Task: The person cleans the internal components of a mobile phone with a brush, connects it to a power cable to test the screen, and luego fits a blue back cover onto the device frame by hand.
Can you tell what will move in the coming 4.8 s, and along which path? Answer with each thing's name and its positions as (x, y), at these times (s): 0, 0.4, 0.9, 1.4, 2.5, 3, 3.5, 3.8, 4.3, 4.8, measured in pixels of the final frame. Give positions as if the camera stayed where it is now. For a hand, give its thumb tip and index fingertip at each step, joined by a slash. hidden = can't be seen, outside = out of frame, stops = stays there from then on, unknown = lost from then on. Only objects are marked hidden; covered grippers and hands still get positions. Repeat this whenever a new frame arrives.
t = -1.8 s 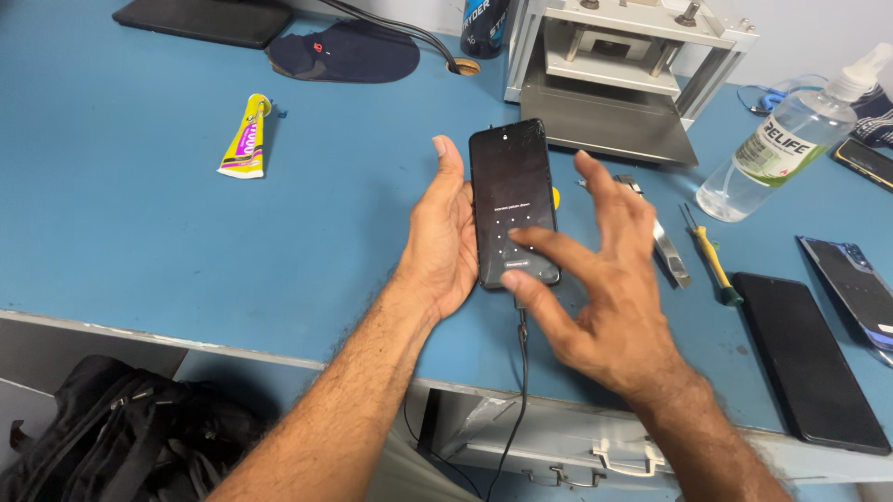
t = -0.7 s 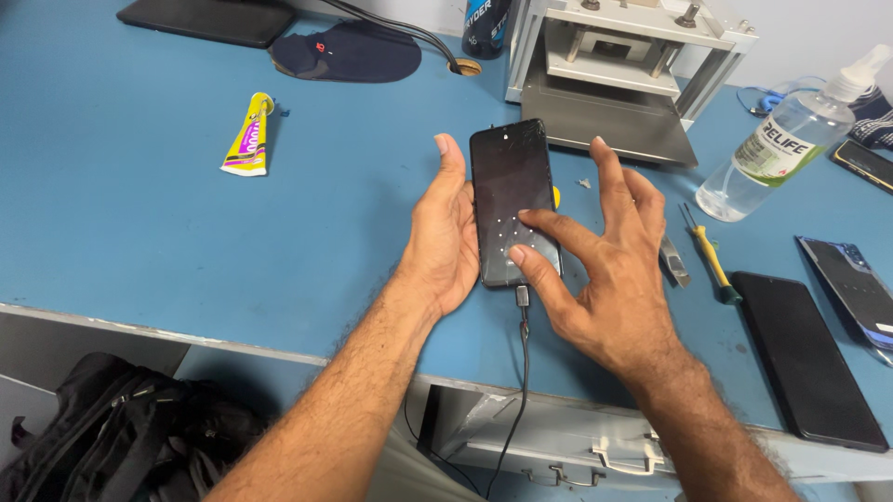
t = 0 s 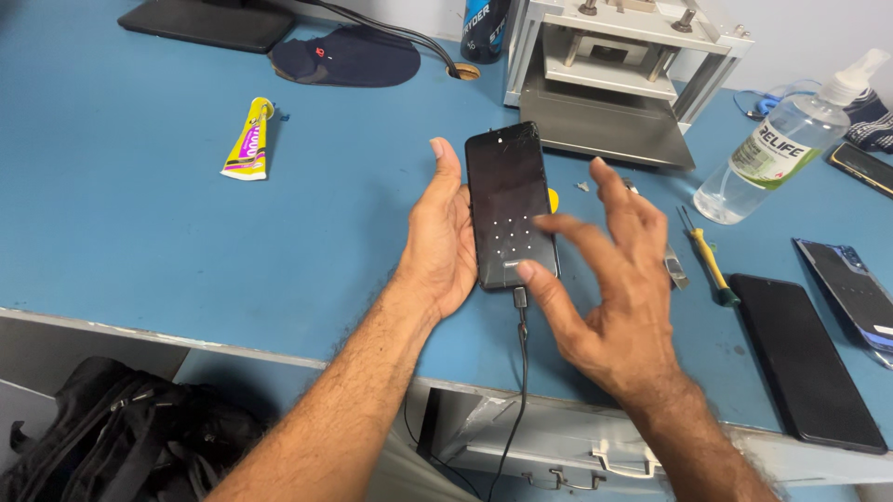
right hand: (523, 273)/(541, 231) (567, 257)/(592, 230) (560, 290)/(551, 268) (552, 299)/(539, 271) (531, 295)/(531, 265) (533, 290)/(532, 265) (539, 289)/(539, 270) (532, 292)/(531, 269) (496, 245)/(513, 199) (485, 263)/(505, 219)

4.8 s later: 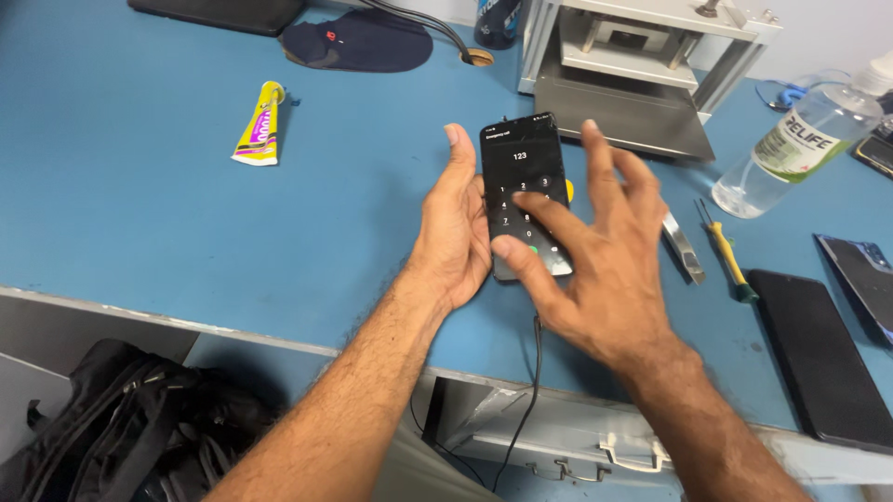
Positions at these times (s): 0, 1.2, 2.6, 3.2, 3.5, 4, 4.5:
right hand: (497, 254)/(517, 209) (516, 273)/(529, 236) (551, 280)/(555, 251) (554, 281)/(559, 241) (553, 279)/(556, 248) stops

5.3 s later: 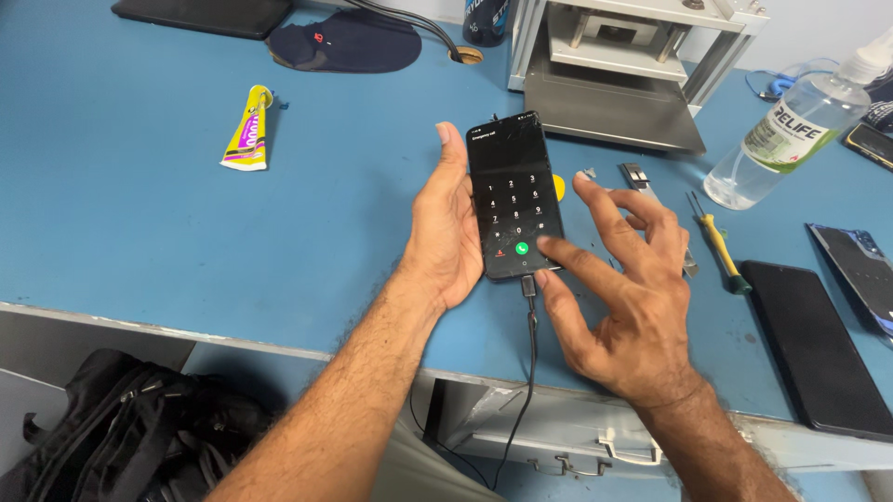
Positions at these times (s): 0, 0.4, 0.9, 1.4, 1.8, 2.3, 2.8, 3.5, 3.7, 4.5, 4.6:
smartphone with lit screen and open back: (515, 195) (517, 194) (518, 195) (516, 195) (528, 174) (539, 292) (604, 205) (515, 206) stops
black charging cable: (532, 385) (532, 385) (532, 385) (532, 385) (539, 388) (612, 444) (660, 402) (535, 395) stops
left hand: (437, 126)/(533, 155) (438, 125)/(530, 153) (438, 128)/(526, 150) (437, 124)/(527, 149) (414, 125)/(538, 160) (442, 165)/(466, 164) (542, 172)/(579, 185) (507, 165)/(538, 170) (505, 166)/(535, 170) (507, 167)/(542, 173) (506, 168)/(543, 173)
right hand: (545, 283)/(545, 247) (578, 267)/(586, 224) (563, 294)/(549, 262) (575, 268)/(587, 239) (537, 233)/(545, 210) (627, 318)/(610, 282) (640, 249)/(622, 237) (548, 204)/(555, 171) (543, 204)/(548, 172) (544, 207)/(551, 180) (542, 207)/(550, 180)

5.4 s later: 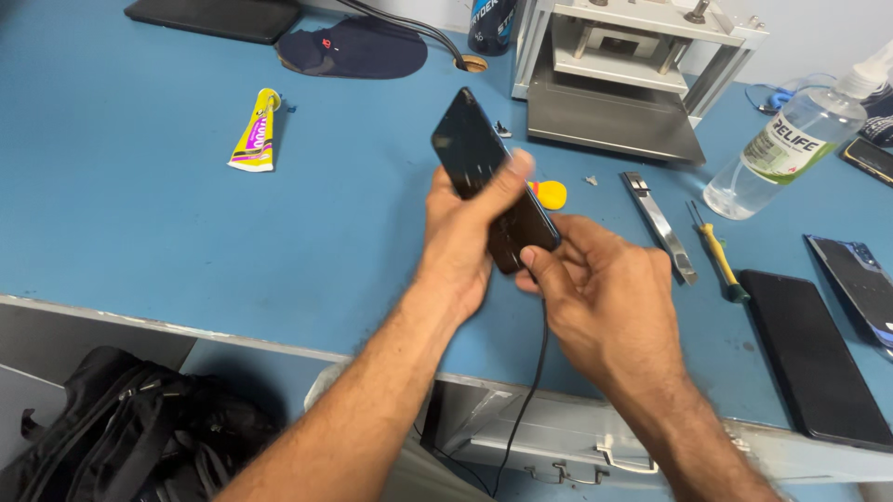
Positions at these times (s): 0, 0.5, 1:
smartphone with lit screen and open back: (494, 181) (473, 179) (487, 140)
black charging cable: (536, 383) (539, 399) (569, 376)
left hand: (512, 156)/(500, 164) (496, 149)/(460, 162) (505, 163)/(471, 126)
right hand: (530, 254)/(539, 233) (528, 257)/(544, 222) (534, 198)/(536, 213)

